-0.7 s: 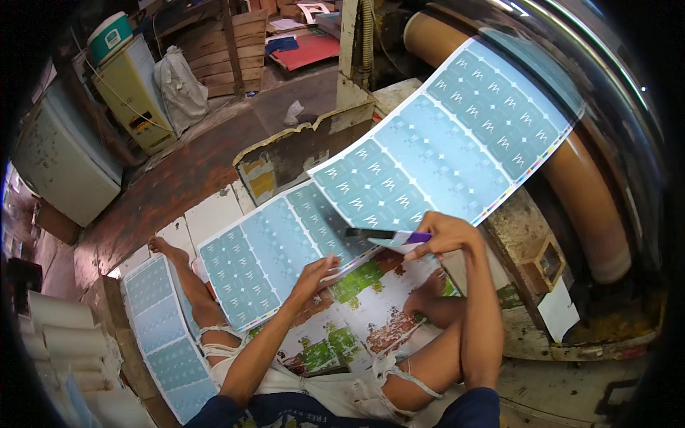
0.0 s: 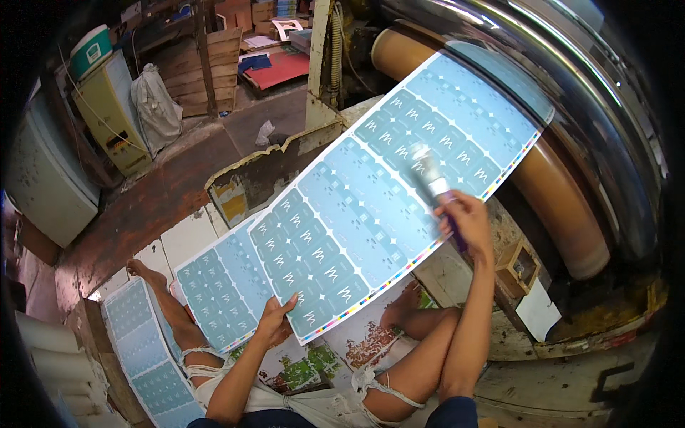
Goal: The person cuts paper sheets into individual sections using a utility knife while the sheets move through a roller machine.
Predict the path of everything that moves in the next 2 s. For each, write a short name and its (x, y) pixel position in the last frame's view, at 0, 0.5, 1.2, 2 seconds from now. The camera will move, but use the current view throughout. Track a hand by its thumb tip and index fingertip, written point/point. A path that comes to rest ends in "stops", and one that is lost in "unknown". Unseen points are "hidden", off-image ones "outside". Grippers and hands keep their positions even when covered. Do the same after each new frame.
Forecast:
purple utility knife: (443, 199) (523, 200) (491, 204) (482, 189)
blue and teal printed paper sheet: (385, 187) (378, 194) (320, 240) (272, 265)
left hand: (296, 296)/(298, 294) (273, 312)/(272, 308) (212, 340)/(214, 330) (173, 356)/(170, 349)
right hand: (444, 198)/(438, 199) (529, 200)/(521, 195) (492, 202)/(491, 199) (496, 214)/(493, 193)

